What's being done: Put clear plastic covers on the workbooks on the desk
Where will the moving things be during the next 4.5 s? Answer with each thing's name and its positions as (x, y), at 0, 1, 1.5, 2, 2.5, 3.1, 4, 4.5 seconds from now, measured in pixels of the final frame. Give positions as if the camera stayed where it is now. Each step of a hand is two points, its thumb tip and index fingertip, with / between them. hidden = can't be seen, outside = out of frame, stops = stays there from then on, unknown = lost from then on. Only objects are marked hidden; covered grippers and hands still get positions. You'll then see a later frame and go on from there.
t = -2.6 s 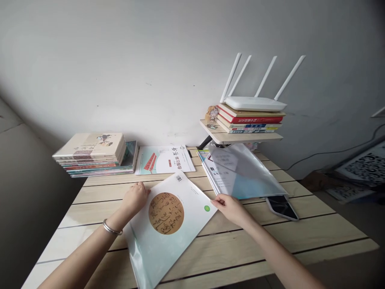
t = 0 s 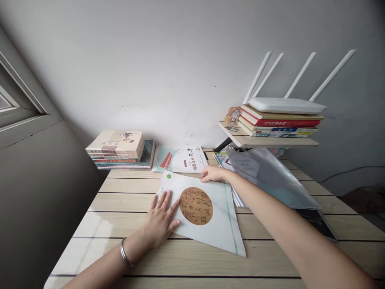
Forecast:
white and teal calligraphy workbook in clear plastic cover: (196, 209) (196, 209) (195, 209) (194, 215) (198, 159) (187, 176) (185, 176) (185, 172)
left hand: (178, 221)/(179, 199) (165, 175)/(163, 172) (167, 175)/(163, 173) (167, 180)/(160, 175) (156, 150)/(149, 150) (155, 191)/(158, 194) (159, 192)/(166, 188) (163, 186)/(160, 190)
right hand: (201, 183)/(202, 180) (235, 190)/(234, 187) (227, 189)/(229, 183) (232, 211)/(236, 206) (233, 161)/(232, 160) (221, 178)/(209, 176) (219, 191)/(205, 186) (216, 185)/(209, 185)

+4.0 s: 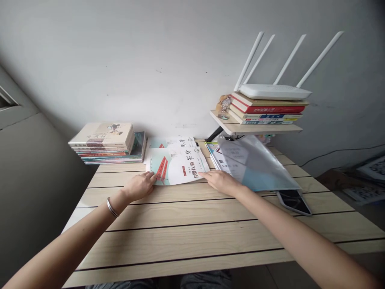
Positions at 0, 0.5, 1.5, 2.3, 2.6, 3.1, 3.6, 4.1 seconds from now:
left hand: (151, 184)/(158, 180) (154, 177)/(152, 182) (148, 181)/(156, 175) (149, 185)/(157, 178) (151, 186)/(156, 179) (148, 189)/(156, 179) stops
right hand: (210, 178)/(197, 175) (207, 173)/(201, 173) (188, 131)/(187, 130) (172, 152)/(169, 152) (171, 173)/(166, 171) (153, 196)/(149, 197) (150, 199)/(150, 201) (151, 199)/(152, 203)

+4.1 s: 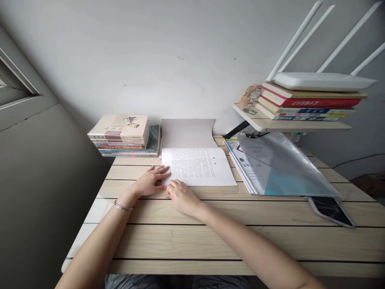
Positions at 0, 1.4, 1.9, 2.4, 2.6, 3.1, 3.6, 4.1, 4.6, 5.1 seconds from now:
left hand: (166, 187)/(172, 174) (165, 186)/(172, 173) (166, 186)/(172, 173) (165, 187)/(172, 173) (165, 186)/(172, 173) (165, 186)/(172, 173) (165, 186)/(172, 174) (169, 193)/(169, 189) (166, 185)/(162, 189) (165, 184)/(160, 190)
right hand: (168, 195)/(169, 199) (348, 167)/(352, 181) outside unknown

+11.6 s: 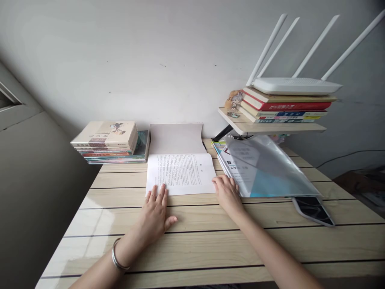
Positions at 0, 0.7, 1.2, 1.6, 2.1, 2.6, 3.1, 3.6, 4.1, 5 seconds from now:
white and teal calligraphy workbook in clear plastic cover: (179, 163) (180, 162) (180, 162) (180, 162) (180, 163) (180, 163) (181, 163) (180, 162) (180, 161) (185, 170)
left hand: (177, 218)/(170, 191) (173, 216)/(173, 192) (177, 216)/(173, 192) (176, 218)/(171, 191) (162, 220)/(158, 194) (159, 220)/(158, 195) (151, 201)/(155, 199) (151, 195)/(157, 194) (151, 192)/(155, 191) (138, 189)/(147, 187)
right hand: (216, 184)/(212, 183) (165, 212)/(168, 191) (189, 208)/(198, 189) (208, 202)/(220, 189) (176, 207)/(186, 187) (199, 201)/(206, 185) (221, 194)/(220, 194) (221, 197)/(215, 197) unknown

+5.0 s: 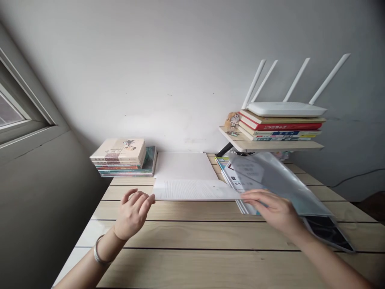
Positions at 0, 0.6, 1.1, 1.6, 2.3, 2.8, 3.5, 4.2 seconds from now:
white and teal calligraphy workbook in clear plastic cover: (189, 183) (195, 199) (195, 199) (196, 200) (195, 197) (194, 173) (186, 190) (189, 191)
left hand: (148, 199)/(156, 198) (175, 184)/(178, 175) (184, 192)/(180, 177) (187, 188)/(182, 178) (185, 213)/(190, 206) (165, 167)/(160, 174) (162, 187)/(161, 178) (176, 194)/(172, 182)
right hand: (248, 198)/(242, 199) (221, 173)/(222, 175) (197, 188)/(201, 176) (205, 191)/(206, 180) (222, 196)/(212, 197) (233, 170)/(204, 172) (204, 196)/(206, 197) (206, 191)/(208, 196)

